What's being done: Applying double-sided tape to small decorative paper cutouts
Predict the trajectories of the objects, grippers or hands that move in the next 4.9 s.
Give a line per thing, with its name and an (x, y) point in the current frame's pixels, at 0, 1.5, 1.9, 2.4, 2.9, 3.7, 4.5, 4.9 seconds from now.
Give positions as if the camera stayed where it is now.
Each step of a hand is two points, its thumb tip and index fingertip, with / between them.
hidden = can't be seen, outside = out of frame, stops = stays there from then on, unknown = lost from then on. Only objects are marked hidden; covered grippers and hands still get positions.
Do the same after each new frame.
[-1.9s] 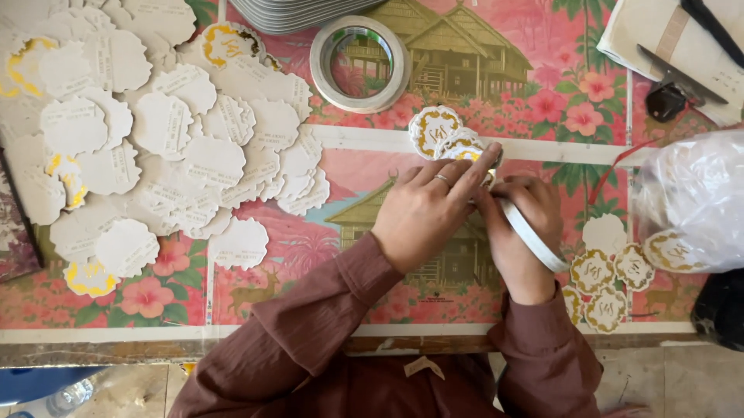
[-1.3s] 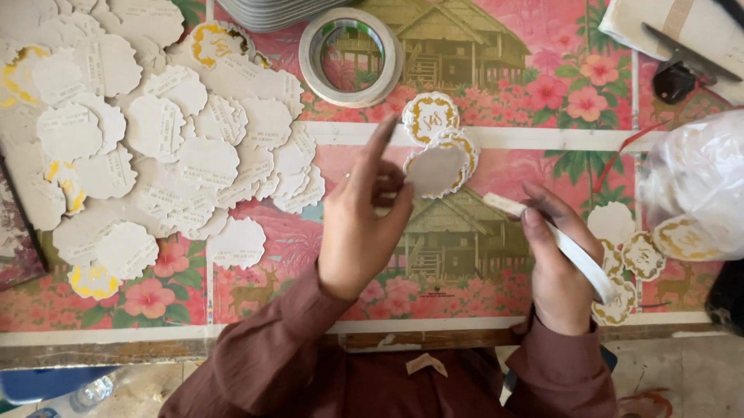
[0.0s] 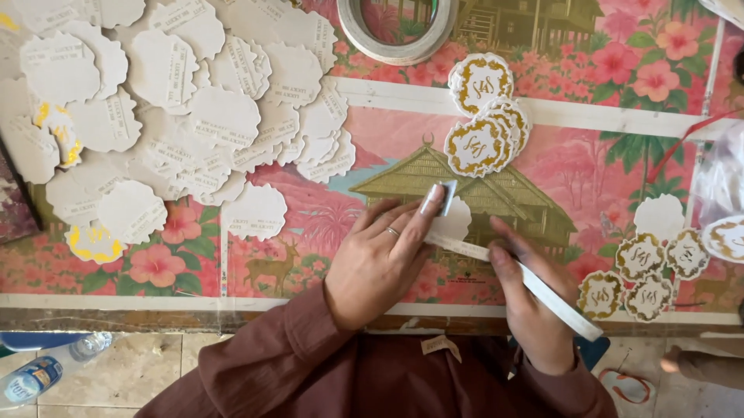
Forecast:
thin white double-sided tape roll: (558, 304) (551, 285) (563, 287) (573, 334) (558, 305) (530, 279) (549, 286) (554, 288)
small metal cutting blade: (446, 197) (462, 232) (461, 235) (487, 243) (352, 165) (303, 144) (478, 57) (449, 116)
white and gold scalloped paper cutout: (449, 221) (447, 215) (446, 217) (442, 226) (388, 208) (213, 123) hidden hidden
white and gold scalloped paper cutout: (475, 147) (475, 147) (475, 147) (475, 147) (475, 147) (475, 147) (476, 143) (445, 139)
left hand: (433, 239)/(437, 191) (420, 240)/(454, 223) (454, 267)/(463, 232) (444, 259)/(490, 232) (373, 211)/(357, 160) (299, 199)/(295, 146) (467, 166)/(466, 53) (435, 150)/(404, 45)
right hand: (496, 255)/(499, 223) (484, 234)/(475, 218) (494, 234)/(502, 219) (522, 275)/(532, 258) (522, 251)/(531, 234) (503, 252)/(504, 223) (524, 247)/(516, 220) (521, 244)/(512, 223)

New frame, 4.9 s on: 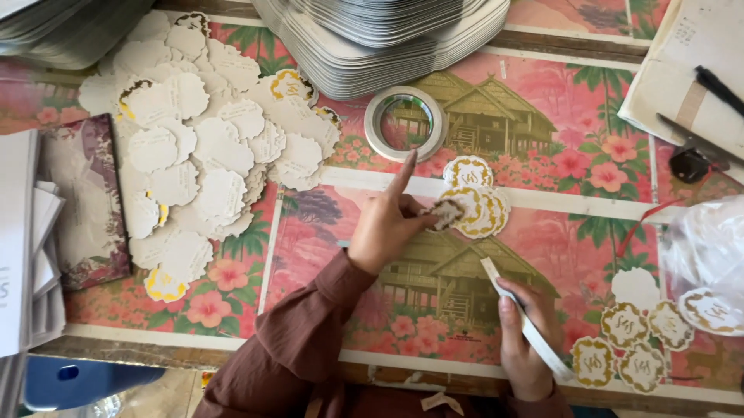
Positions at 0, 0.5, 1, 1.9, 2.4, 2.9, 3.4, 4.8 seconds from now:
thin white double-sided tape roll: (542, 340) (552, 337) (522, 345) (506, 337) (535, 382) (525, 373) (515, 349) (518, 371)
small metal cutting blade: (443, 196) (414, 252) (380, 316) (408, 322) (412, 292) (432, 307) (243, 225) hidden
white and gold scalloped paper cutout: (445, 214) (398, 243) (398, 310) (402, 306) (401, 310) (403, 322) (298, 261) hidden
left hand: (436, 221)/(411, 148) (387, 240)/(341, 176) (355, 342)/(371, 313) (414, 364)/(406, 318) (404, 332)/(405, 287) (406, 340)/(429, 311) (285, 267)/(244, 216) (440, 210)/(416, 145)
right hand: (509, 299)/(502, 283) (510, 289)/(517, 271) (469, 321)/(464, 312) (445, 309)/(454, 286) (484, 339)/(494, 325) (478, 329)/(484, 312) (484, 328)/(491, 306) (466, 330)/(467, 314)

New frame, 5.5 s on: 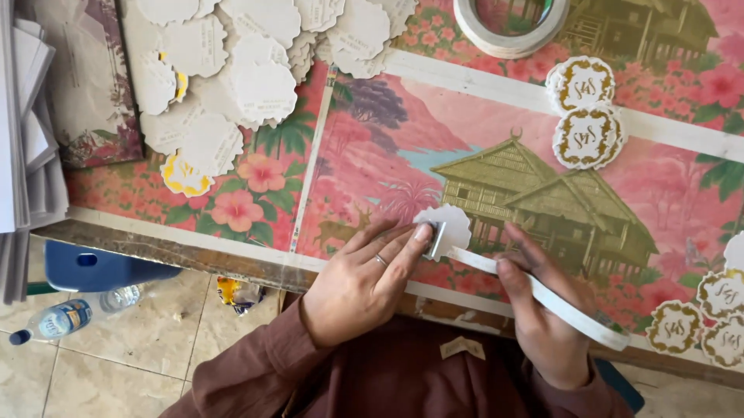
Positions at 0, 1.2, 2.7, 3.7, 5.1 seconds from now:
thin white double-sided tape roll: (573, 313) (634, 348) (640, 304) (618, 287) (618, 347)
small metal cutting blade: (434, 239) (462, 244) hidden (480, 231) (496, 237)
white and gold scalloped paper cutout: (443, 230) (439, 234) (328, 90) stops
white and gold scalloped paper cutout: (586, 137) (586, 137) (532, 126) (465, 225) (458, 224)
left hand: (393, 263)/(426, 230) (468, 296)/(466, 239) (542, 125)/(582, 57) (416, 258)/(473, 227) (495, 285)/(501, 227)
right hand: (505, 264)/(513, 226) (503, 358)/(494, 337) (596, 254)/(595, 236) (546, 257)/(537, 234) (529, 287)/(548, 274)

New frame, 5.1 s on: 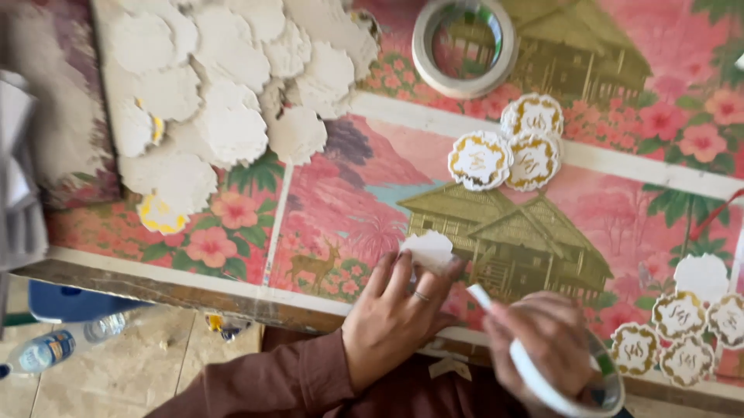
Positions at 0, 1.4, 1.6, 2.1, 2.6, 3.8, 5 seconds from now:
thin white double-sided tape roll: (566, 374) (548, 328) (545, 323) (545, 331) (591, 340) (508, 345) (545, 318)
small metal cutting blade: (458, 268) (489, 99) (477, 101) (443, 107) (401, 115) (442, 270) (440, 287)
white and gold scalloped paper cutout: (427, 254) (275, 162) stops
white and gold scalloped paper cutout: (479, 160) (473, 161) (458, 160) (437, 131) hidden (429, 268) (447, 270)
left hand: (460, 313)/(461, 259) (466, 175)/(490, 86) (452, 163)/(453, 82) (417, 136)/(398, 54) (426, 180)/(409, 114) (419, 297)/(434, 261) (393, 301)/(434, 278)
right hand: (487, 316)/(502, 305) (498, 283)/(504, 264) (495, 284)/(496, 263) (492, 284)/(495, 266) (542, 295)/(566, 275) (456, 289)/(454, 272) (471, 289)/(471, 249)

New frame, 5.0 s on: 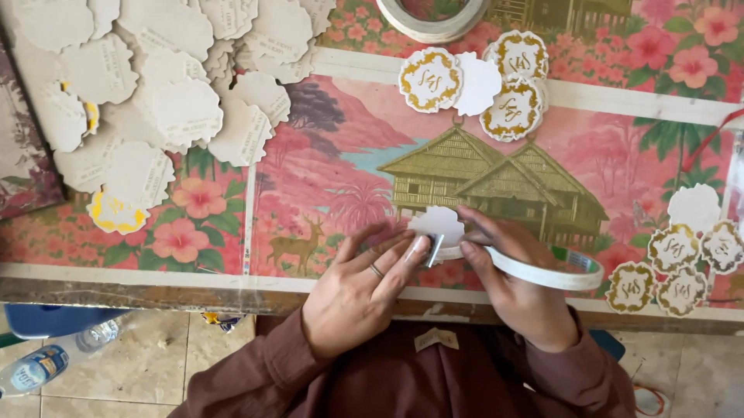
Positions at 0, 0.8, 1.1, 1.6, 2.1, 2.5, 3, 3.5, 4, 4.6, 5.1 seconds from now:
thin white double-sided tape roll: (544, 268) (527, 280) (540, 303) (563, 356) (598, 328) (596, 325) (596, 324) (612, 339) (592, 316) (577, 283) (600, 292)
small metal cutting blade: (432, 250) (447, 253) (456, 245) (455, 245) (388, 62) (443, 5) hidden hidden hidden (451, 225) (439, 214)
white and gold scalloped paper cutout: (438, 231) (437, 234) (437, 235) (437, 235) (367, 193) (298, 151) stops
white and gold scalloped paper cutout: (430, 80) (430, 80) (430, 80) (430, 80) (430, 80) (419, 88) (434, 119) (422, 158) (429, 197) (439, 252) (459, 224)
white and gold scalloped paper cutout: hidden hidden hidden hidden hidden hidden hidden hidden (444, 159) (430, 157) (430, 157)
left hand: (385, 270)/(426, 241) (407, 262)/(437, 243) (414, 261)/(450, 238) (462, 296)/(458, 242) (358, 107)/(378, 43) (410, 108)/outside (423, 112)/(424, 7) (410, 133)/(425, 51) (434, 145)/(477, 120) (420, 259)/(443, 219) (405, 246)/(428, 211)
right hand: (465, 248)/(462, 206) (462, 248)/(454, 214) (465, 262)/(488, 216) (473, 338)/(464, 324) (541, 277)/(548, 259) (536, 273)/(537, 258) (537, 273)/(540, 256) (565, 293)/(570, 275) (540, 272)/(539, 246) (512, 255)/(512, 218) (548, 248)/(557, 217)

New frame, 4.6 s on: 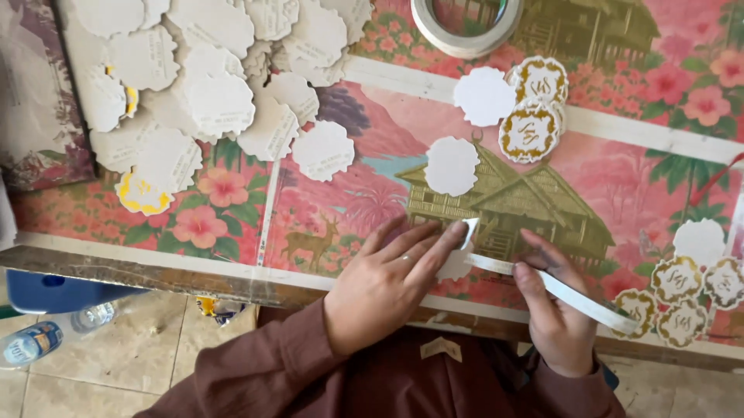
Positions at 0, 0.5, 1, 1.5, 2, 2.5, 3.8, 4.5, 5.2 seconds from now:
thin white double-sided tape roll: (584, 302) (605, 313) (583, 293) (567, 296) (592, 299) (612, 355) (612, 291) (527, 253) (565, 321)
small metal cutting blade: (467, 232) (458, 220) (472, 235) (471, 220) (487, 249) (480, 238) (496, 174) (488, 199) (479, 227)
white and gold scalloped paper cutout: (453, 258) (476, 232) (480, 229) (478, 230) (475, 227) (472, 226) (553, 212) (342, 178) (342, 178)
white and gold scalloped paper cutout: (451, 166) (451, 166) (451, 166) (451, 166) (451, 166) (451, 166) (442, 163) (393, 117) (472, 233)
left hand: (434, 263)/(461, 226) (422, 249)/(449, 216) (435, 258)/(468, 229) (454, 253)/(466, 212) (452, 277)/(484, 246) (473, 273)/(488, 230) (421, 165)/(497, 169) (350, 111)/(346, 1) (446, 251)/(471, 219)
right hand: (522, 269)/(524, 234) (557, 265)/(567, 236) (518, 256)/(524, 214) (502, 250)/(513, 215) (531, 249)/(550, 224) (560, 289)/(580, 278) (544, 235)/(563, 217) (454, 202)/(461, 181) (496, 276)/(512, 246)

